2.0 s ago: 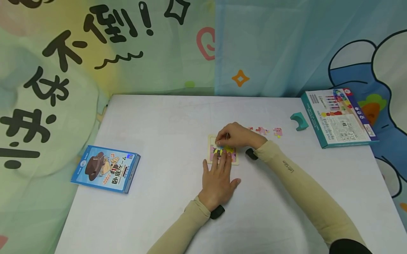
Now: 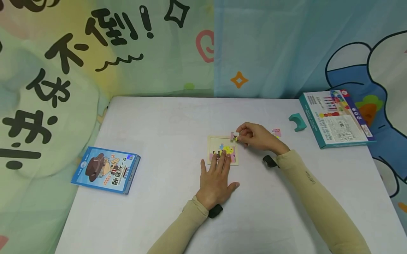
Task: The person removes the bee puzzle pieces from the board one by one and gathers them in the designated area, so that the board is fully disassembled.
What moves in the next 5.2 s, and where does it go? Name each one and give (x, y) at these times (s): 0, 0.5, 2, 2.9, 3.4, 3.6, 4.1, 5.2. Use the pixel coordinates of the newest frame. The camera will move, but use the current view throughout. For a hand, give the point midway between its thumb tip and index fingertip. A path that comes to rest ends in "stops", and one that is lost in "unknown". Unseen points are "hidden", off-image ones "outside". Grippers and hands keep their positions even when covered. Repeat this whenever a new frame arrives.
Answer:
pink puzzle piece with bee tail: (235, 137) (246, 141) (249, 146) stops
right hand: (241, 136) (251, 139) (256, 144) (253, 144) (236, 143) (231, 144) (228, 145) (227, 145)

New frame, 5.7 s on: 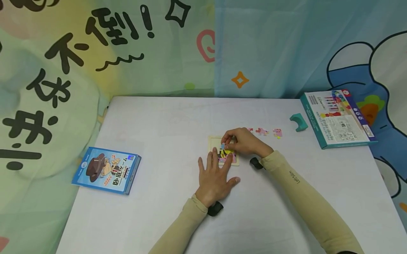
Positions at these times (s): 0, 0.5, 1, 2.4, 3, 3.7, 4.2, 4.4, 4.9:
puzzle piece with bee stripes and blue wing: (223, 150) (222, 149) (231, 140) (264, 142) (267, 147) stops
right hand: (228, 146) (228, 145) (238, 138) (271, 139) (273, 144) (272, 147) (272, 144) (268, 143) (243, 147)

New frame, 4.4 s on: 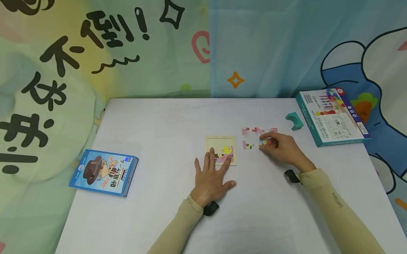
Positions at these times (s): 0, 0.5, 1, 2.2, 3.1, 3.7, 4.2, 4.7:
puzzle piece with yellow bee head: (228, 150) (228, 150) (228, 150) (228, 150) (274, 138) (278, 145) stops
right hand: (264, 143) (239, 147) (235, 149) (236, 149) (279, 137) (283, 142) stops

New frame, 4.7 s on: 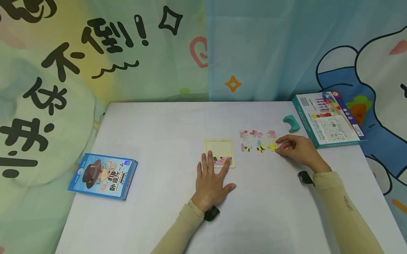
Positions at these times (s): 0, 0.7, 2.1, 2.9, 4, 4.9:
pink corner puzzle piece with dark patch: hidden hidden (211, 161) (211, 159) (237, 139) (249, 145)
right hand: (279, 146) (260, 143) (216, 150) (214, 156) (241, 137) (255, 144)

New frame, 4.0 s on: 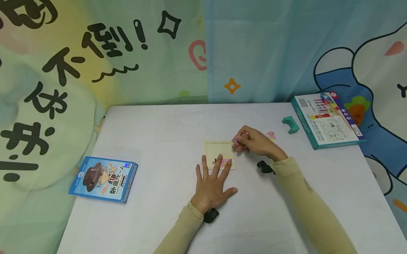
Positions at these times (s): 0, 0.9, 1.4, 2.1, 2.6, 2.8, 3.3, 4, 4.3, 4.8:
pink corner puzzle piece with dark patch: (237, 140) (249, 146) (249, 156) (246, 161) stops
right hand: (240, 138) (254, 146) (253, 156) (251, 161) (251, 161) (252, 161) (253, 161) (233, 152) (223, 154) (222, 161)

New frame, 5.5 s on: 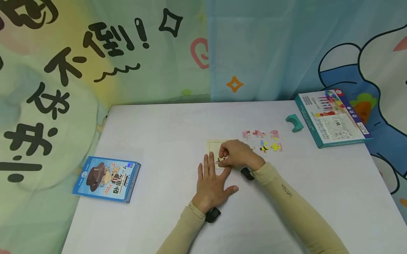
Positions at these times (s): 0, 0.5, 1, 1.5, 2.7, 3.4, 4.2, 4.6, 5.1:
pink edge puzzle piece with bee legs: (221, 161) (221, 161) (225, 153) (248, 145) (270, 158) (267, 161) stops
right hand: (225, 161) (223, 161) (229, 154) (251, 145) (277, 156) (273, 160) (273, 161) (273, 161) (267, 158)

